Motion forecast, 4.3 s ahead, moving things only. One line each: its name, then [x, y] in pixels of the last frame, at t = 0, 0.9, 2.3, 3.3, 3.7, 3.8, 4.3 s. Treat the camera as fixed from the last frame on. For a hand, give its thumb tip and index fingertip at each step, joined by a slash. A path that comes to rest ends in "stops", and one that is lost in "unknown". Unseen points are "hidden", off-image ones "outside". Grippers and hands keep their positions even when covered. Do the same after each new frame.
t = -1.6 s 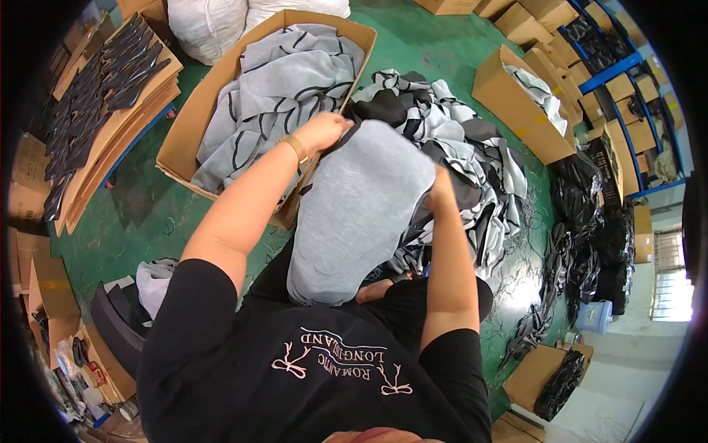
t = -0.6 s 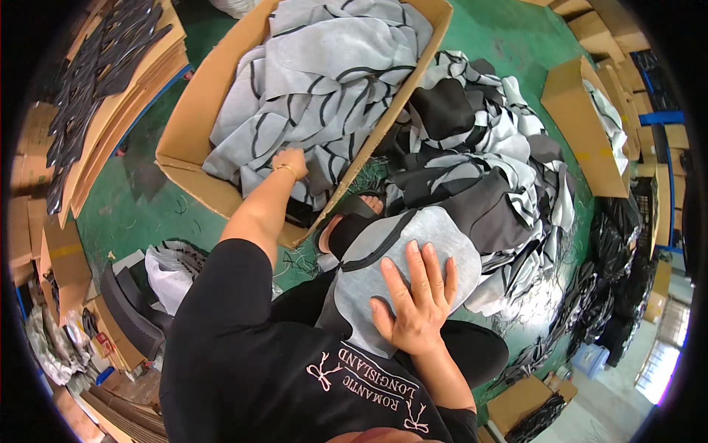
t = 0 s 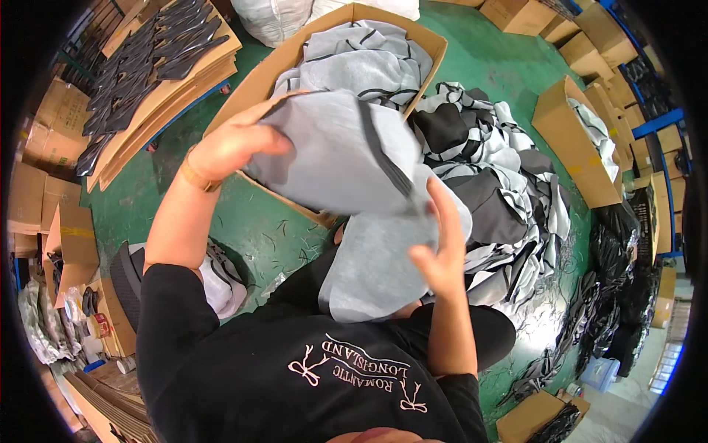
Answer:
gray fabric piece with black trim: [337, 153] [392, 236] [390, 242] hidden hidden hidden hidden
gray fabric piece with black trim: hidden hidden [322, 158] [436, 291] [398, 240] stops
left hand: [282, 139]/[304, 103] [390, 162]/[392, 172] [294, 114]/[275, 122] [367, 207]/[390, 210] [400, 147]/[397, 144] [388, 159]/[390, 154] [382, 190]/[385, 186]
right hand: [422, 251]/[436, 189] [453, 229]/[450, 219] [394, 229]/[406, 199] [495, 291]/[489, 248] [480, 211]/[477, 207] [465, 229]/[463, 225] [398, 239]/[422, 200]

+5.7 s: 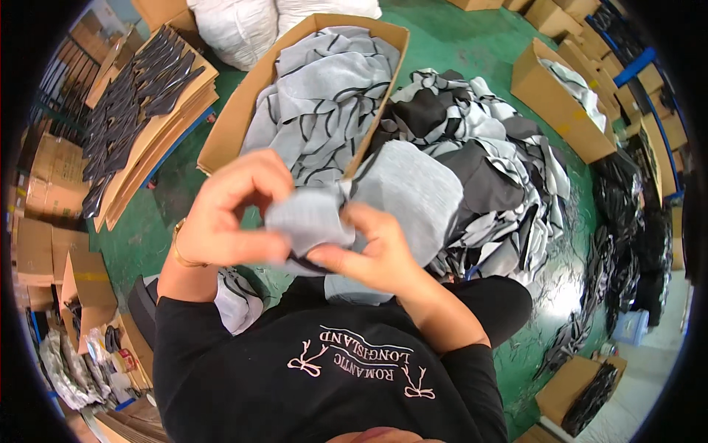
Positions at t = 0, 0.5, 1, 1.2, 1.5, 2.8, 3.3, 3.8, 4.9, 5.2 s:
gray fabric piece with black trim: [310, 224] [360, 307] [402, 214] [396, 207] [397, 225] [392, 182] [392, 182] [392, 182] hidden hidden
gray fabric piece with black trim: hidden hidden hidden hidden hidden [328, 70] [443, 252] [426, 282] [393, 210] [393, 210]
left hand: [269, 239]/[272, 207] [334, 201]/[395, 264] [369, 138]/[382, 144] [386, 126]/[389, 135] [370, 158]/[374, 162] [338, 73]/[361, 74] [405, 172]/[424, 179] [412, 207]/[437, 218] [349, 154]/[349, 153] [344, 211]/[334, 206]
right hand: [318, 262]/[329, 236] [442, 340]/[421, 315] [486, 213]/[481, 203] [468, 187]/[471, 179] [450, 236]/[449, 229] [390, 208]/[390, 183] [503, 226]/[477, 230] [506, 218]/[487, 231] [393, 214]/[402, 184] [388, 220]/[394, 190]

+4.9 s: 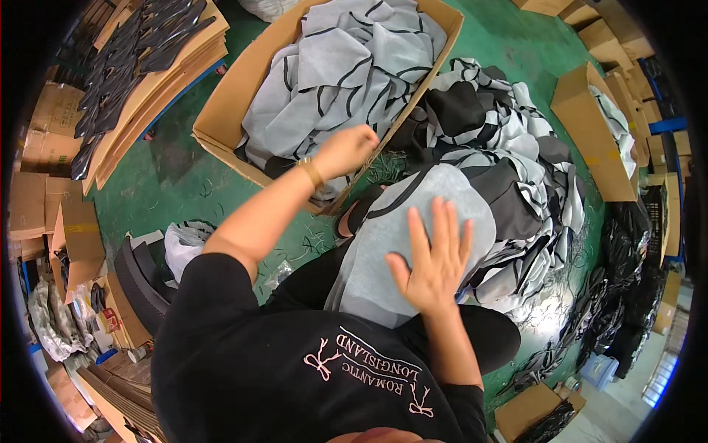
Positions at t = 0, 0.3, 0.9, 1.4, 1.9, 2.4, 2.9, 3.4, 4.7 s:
gray fabric piece with black trim: hidden hidden [301, 143] [362, 368] [427, 221] [415, 249] [413, 226] [413, 226] hidden
gray fabric piece with black trim: [330, 61] [330, 61] [330, 61] [330, 61] [330, 61] [330, 61] [330, 61] [346, 58] [444, 271]
left hand: [372, 147]/[372, 145] [353, 195]/[342, 187] [318, 108]/[323, 107] [313, 392]/[346, 376] [429, 133]/[423, 147] [388, 183]/[394, 167] [347, 102]/[348, 109] [334, 67]/[349, 61] [421, 210]/[442, 192]
right hand: [411, 246]/[429, 213] [403, 250]/[419, 217] [397, 246]/[413, 209] [429, 394]/[405, 337] [524, 210]/[512, 194] [497, 227]/[500, 217] [394, 248]/[410, 210] [394, 239]/[412, 203] [514, 249]/[511, 233]

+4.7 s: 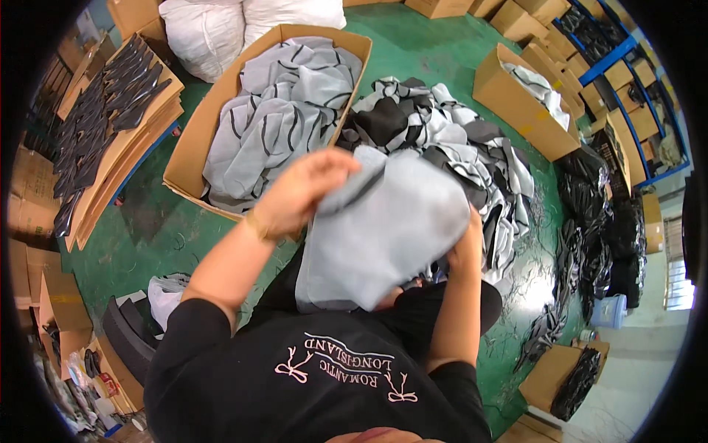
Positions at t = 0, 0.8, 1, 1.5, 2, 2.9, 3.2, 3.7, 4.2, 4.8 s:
gray fabric piece with black trim: [387, 227] [356, 210] [355, 204] [355, 204] [355, 204] hidden hidden hidden hidden hidden
gray fabric piece with black trim: hidden hidden [256, 136] [260, 139] [261, 157] [363, 207] [357, 224] stops
gray fabric piece with black trim: hidden hidden hidden hidden hidden hidden [267, 141] [267, 141] [268, 135] [365, 195]
left hand: [348, 178]/[363, 164] [336, 170]/[344, 161] [309, 157]/[302, 142] [257, 147]/[249, 150] [268, 190]/[245, 192] [342, 128]/[346, 136] [331, 157]/[335, 155] [317, 156]/[310, 150] [280, 144]/[267, 140] [339, 271]/[345, 226]
right hand: [451, 203]/[444, 192] [387, 200]/[396, 167] [345, 237]/[357, 197] [338, 234]/[347, 199] [305, 213]/[299, 185] [442, 175]/[438, 168] [417, 211]/[411, 204] [348, 220]/[356, 183] [351, 216]/[362, 185] [414, 204]/[385, 184]

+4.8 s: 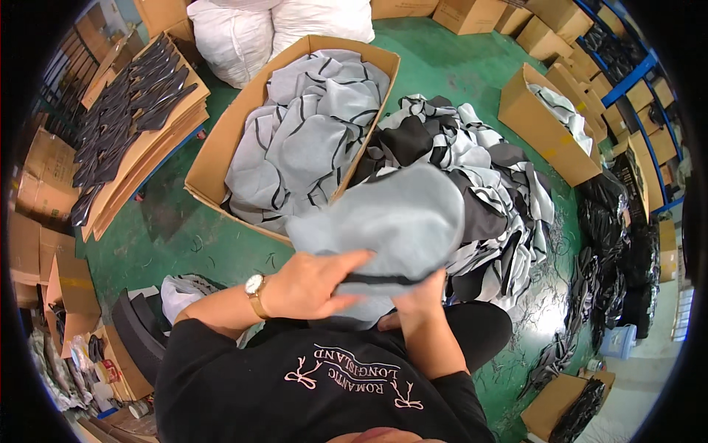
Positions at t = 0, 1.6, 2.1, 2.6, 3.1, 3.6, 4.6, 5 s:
gray fabric piece with black trim: [387, 227] [389, 249] [379, 252] [380, 233] [380, 233] [380, 233] hidden hidden
gray fabric piece with black trim: [310, 153] [310, 153] [310, 153] [310, 153] [316, 138] [357, 224] [391, 228] [385, 247]
left hand: [356, 299]/[365, 256] [365, 173]/[368, 182] [352, 182]/[357, 184] [349, 168]/[341, 166] [313, 131]/[304, 130] [341, 279]/[336, 261] [374, 159]/[373, 164] [353, 199]/[349, 189]
right hand: [435, 239]/[408, 215] [458, 221]/[452, 209] [441, 234]/[433, 229] [364, 245]/[381, 208] [369, 245]/[388, 207] [395, 239]/[371, 220] [466, 193]/[455, 191] [454, 219]/[447, 214]

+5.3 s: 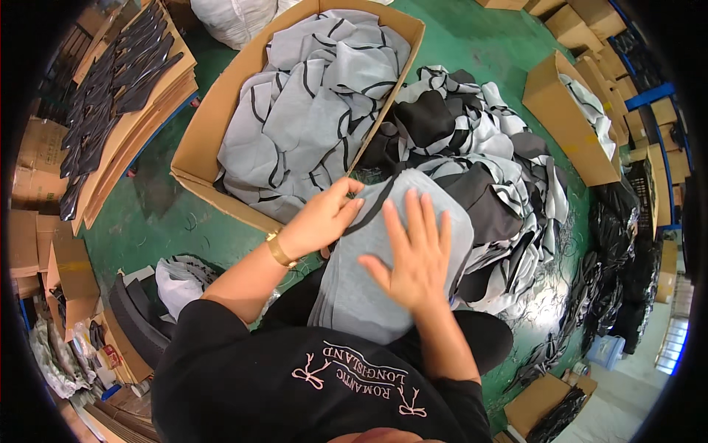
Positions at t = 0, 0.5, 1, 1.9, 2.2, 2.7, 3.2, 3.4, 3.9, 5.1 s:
gray fabric piece with black trim: [321, 127] [322, 123] [297, 127] [367, 377] [400, 255] [400, 257] [389, 257] [396, 248] stops
gray fabric piece with black trim: hidden hidden hidden hidden hidden hidden hidden hidden [332, 152] [358, 366]
left hand: [356, 201]/[356, 190] [322, 140]/[321, 126] [298, 91]/[292, 88] [345, 328]/[365, 336] [392, 175]/[393, 182] [359, 199]/[359, 172] [338, 219]/[346, 207] [327, 166]/[329, 156] [319, 155]/[322, 151] [240, 350]/[281, 337]
right hand: [384, 248]/[403, 205] [366, 265]/[384, 220] [360, 266]/[373, 220] [453, 355]/[455, 334] [491, 207]/[483, 203] [455, 210]/[448, 206] [381, 275]/[413, 232] [383, 282]/[414, 240] [383, 278]/[415, 237] [446, 353]/[462, 342]

